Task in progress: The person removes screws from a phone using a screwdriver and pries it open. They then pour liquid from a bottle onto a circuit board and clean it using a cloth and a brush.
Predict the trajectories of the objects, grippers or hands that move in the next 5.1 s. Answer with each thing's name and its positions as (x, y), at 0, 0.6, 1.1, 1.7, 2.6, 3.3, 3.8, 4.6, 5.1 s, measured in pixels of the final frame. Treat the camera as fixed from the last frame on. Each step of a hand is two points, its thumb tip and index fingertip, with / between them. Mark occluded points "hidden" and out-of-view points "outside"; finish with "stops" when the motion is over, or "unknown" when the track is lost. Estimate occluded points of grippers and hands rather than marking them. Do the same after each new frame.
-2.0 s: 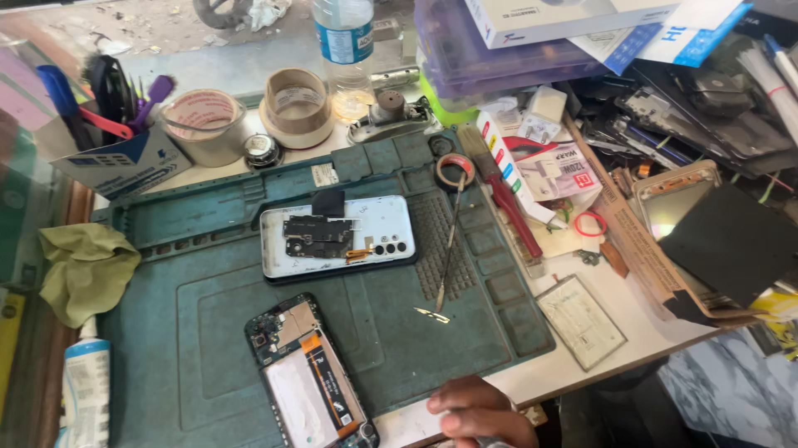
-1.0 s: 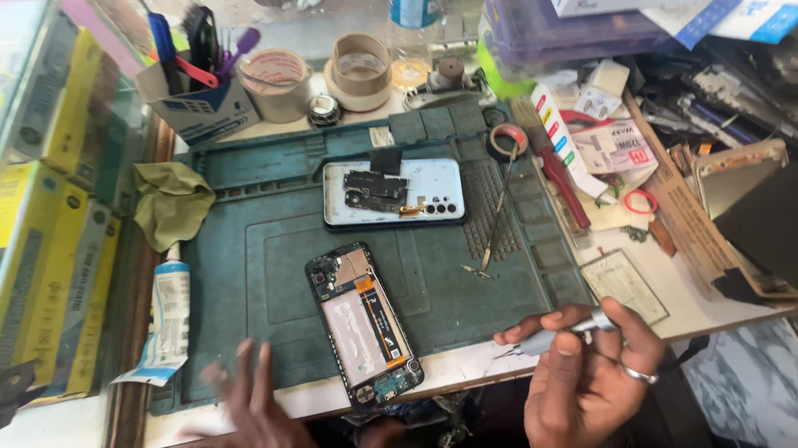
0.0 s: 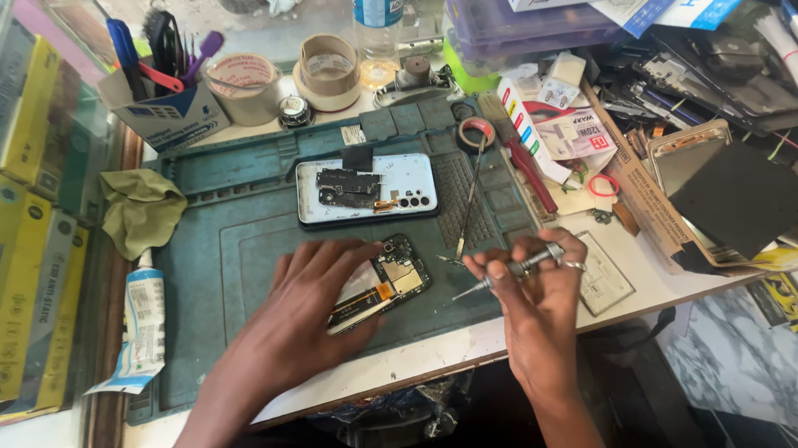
black opened phone frame: (368, 286) (397, 307) (388, 331) (393, 353) (374, 359) (355, 332) (406, 395) outside outside
silver precision screwdriver: (511, 270) (564, 275) (549, 294) (567, 334) (502, 373) stops
thin metal pry tool: (471, 199) (471, 199) (471, 199) (471, 199) (505, 223) (540, 230) (597, 319) (634, 414) (629, 439)
green circuit board with metal shields: (399, 265) (437, 284) (436, 304) (442, 329) (420, 334) (316, 269) (353, 355) outside outside
left hand: (370, 327)/(373, 251) (412, 331)/(406, 317) (396, 361)/(393, 306) (398, 393)/(400, 341) (409, 424)/(367, 325) (348, 349)/(336, 292) (389, 392)/(409, 347) outside outside
right hand: (494, 268)/(536, 228) (536, 291)/(582, 241) (542, 313)/(581, 253) (536, 344)/(604, 296) (491, 306)/(511, 295) (555, 293)/(545, 264) (521, 375)/(539, 369) outside outside

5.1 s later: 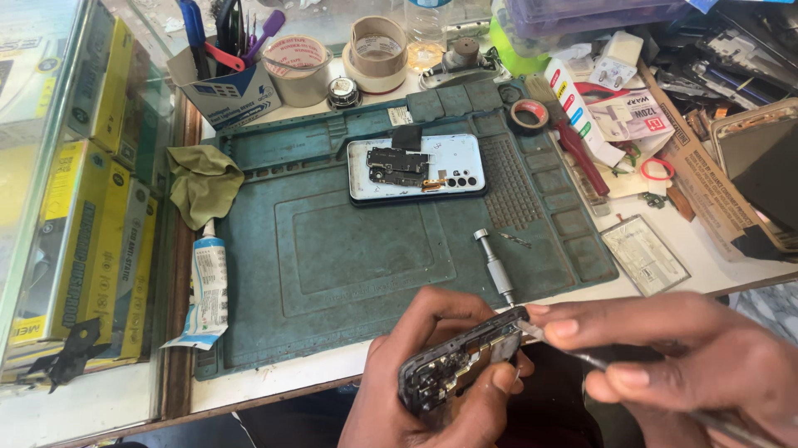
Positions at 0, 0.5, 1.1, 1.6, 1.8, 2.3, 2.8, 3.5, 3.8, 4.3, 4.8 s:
black opened phone frame: (464, 363) (473, 364) (477, 370) (459, 372) (460, 375) (475, 388) (491, 408) (496, 397) (498, 396) (503, 413) (393, 306)
thin metal pry tool: (636, 382) (671, 237) (592, 210) (677, 381) (671, 360) (642, 254) (652, 281) (647, 419) (663, 436) (696, 397) (684, 377)
green circuit board with metal shields: (443, 378) (473, 361) (477, 356) (458, 355) (459, 356) (476, 369) (490, 379) outside (527, 441) (580, 310) (547, 306)
left hand: (506, 368)/(493, 328) (520, 384)/(497, 345) (516, 388)/(504, 355) (510, 380)/(489, 320) (511, 387)/(484, 338) (518, 393)/(497, 354) (440, 337)/(508, 347) outside/(507, 329) (471, 418)/(513, 330) (449, 351)/(506, 324) (315, 303)/(350, 259)
right hand: (613, 366)/(597, 375) (573, 302)/(589, 296) (545, 285)/(541, 284) (541, 346)/(561, 338) (539, 339)/(562, 332) (554, 322)/(556, 317) (570, 338)/(572, 330) (558, 446)/(567, 419) outside/(585, 435) (615, 344)/(608, 317) (597, 326)/(579, 306)

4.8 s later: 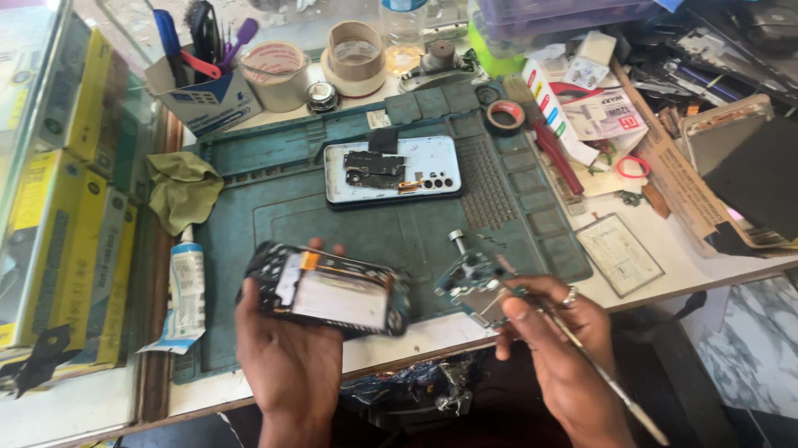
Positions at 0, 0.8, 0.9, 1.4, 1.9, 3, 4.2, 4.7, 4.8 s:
black opened phone frame: (327, 291) (327, 286) (341, 287) (342, 303) (364, 306) (380, 299) (413, 302) (403, 305) (400, 303)
thin metal pry tool: (580, 348) (569, 344) (563, 346) (545, 345) (551, 362) (666, 317) (577, 288) (599, 300) (602, 303)
green circuit board with metal shields: (475, 289) (471, 295) (464, 299) (448, 301) (468, 329) (551, 254) (492, 274) (505, 275) (504, 276)
left hand: (245, 288)/(287, 247) (243, 316)/(290, 279) (261, 317)/(307, 282) (286, 337)/(312, 313) (314, 341)/(333, 315) (332, 327)/(306, 292) (435, 357)/(360, 310) (426, 360)/(361, 304) (422, 363)/(360, 304)
right hand: (518, 306)/(506, 289) (508, 301)/(492, 292) (502, 304)/(486, 295) (484, 323)/(493, 305) (498, 330)/(516, 330) (596, 266)/(578, 247) (531, 279)/(516, 247) (551, 279)/(533, 248) (550, 280)/(531, 250)

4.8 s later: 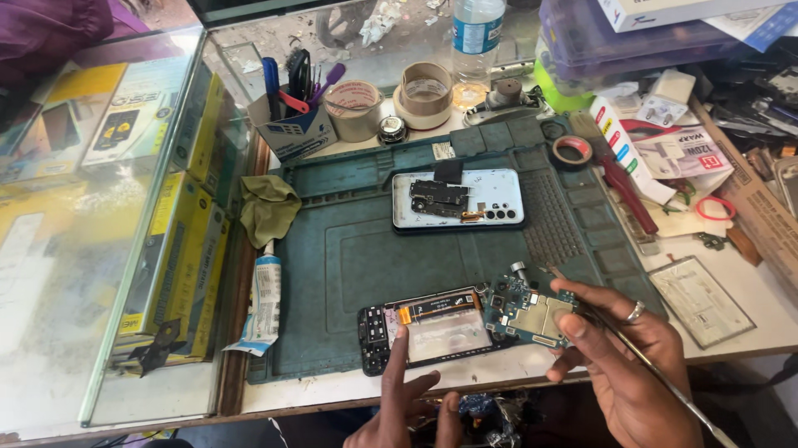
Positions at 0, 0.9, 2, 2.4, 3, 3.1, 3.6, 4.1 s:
black opened phone frame: (426, 330) (422, 335) (422, 335) (422, 335) (531, 364) (522, 355) (495, 296) (438, 274)
thin metal pry tool: (632, 350) (631, 394) (621, 353) hidden hidden hidden hidden (632, 374)
green circuit board with metal shields: (531, 312) (516, 359) (451, 356) (493, 349) (443, 344) (425, 340) (414, 333) (439, 333)
left hand: (446, 392)/(390, 327) (470, 385)/(454, 329) (453, 398)/(424, 336) (498, 385)/(462, 331) (465, 377)/(414, 323) (446, 371)/(393, 318) (435, 364)/(379, 329) (461, 357)/(410, 324)
right hand: (577, 321)/(560, 289) (574, 377)/(548, 322) (599, 304)/(607, 252) (620, 316)/(620, 270) (564, 393)/(566, 308) (561, 379)/(560, 296) (532, 329)/(538, 253) (488, 299)/(493, 231)

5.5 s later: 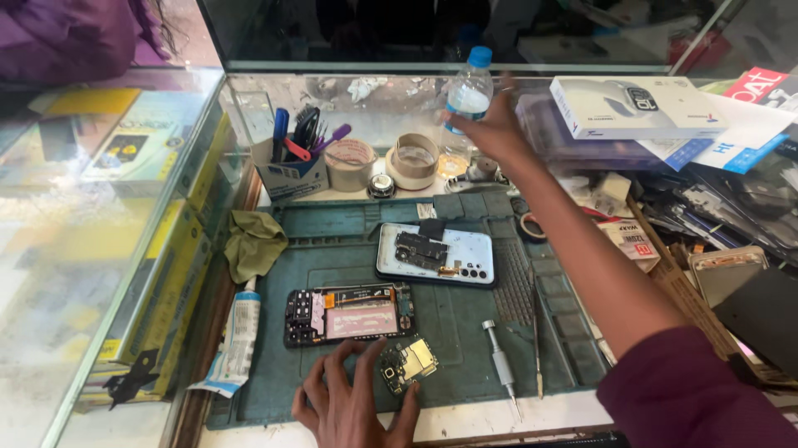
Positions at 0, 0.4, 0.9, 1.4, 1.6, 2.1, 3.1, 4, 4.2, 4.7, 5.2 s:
green circuit board with metal shields: (408, 365) (398, 364) (401, 371) (416, 378) (424, 382) (429, 389) (435, 405) (438, 415) (439, 417) (442, 420) (445, 421)
clear plastic bottle with blue cap: (468, 105) (453, 125) (500, 286) (512, 299) (528, 304) (538, 315) (544, 323) (553, 326) (558, 328) (562, 327) (557, 337)
left hand: (409, 394)/(377, 336) (402, 393)/(367, 332) outside/(386, 387) outside/(400, 402) outside/(408, 404) outside/(409, 417) outside/(418, 430) outside/(421, 439) outside/(421, 440) outside/(424, 445) outside/(426, 446)
right hand: (431, 108)/(493, 52) (422, 159)/(443, 85) (478, 334)/(440, 317) (489, 342)/(446, 338) (502, 352)/(460, 344) (517, 362)/(467, 349) (525, 367)/(473, 361) (527, 380)/(474, 375) (528, 386)/(474, 382) (542, 380)/(485, 372) (543, 393)/(485, 378)

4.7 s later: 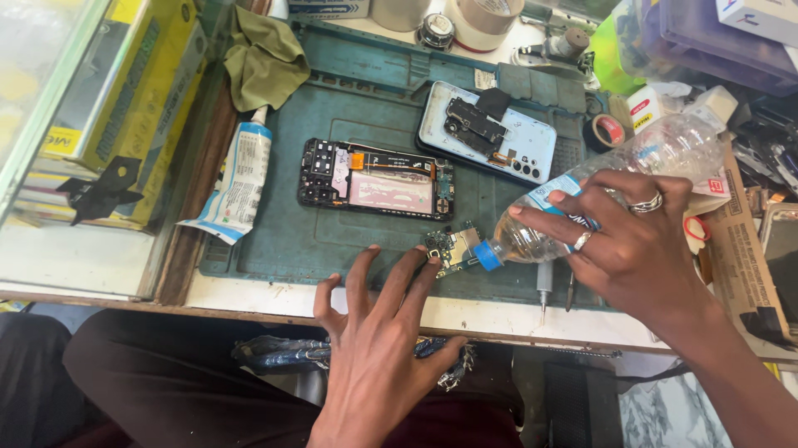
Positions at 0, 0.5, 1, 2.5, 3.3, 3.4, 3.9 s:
clear plastic bottle with blue cap: (598, 193) (590, 202) (616, 199) (607, 196) (587, 208) stops
right hand: (568, 233)/(514, 210) (566, 245)/(515, 214) (572, 241)/(549, 198) (574, 230)/(562, 183) (556, 247)/(523, 215) stops

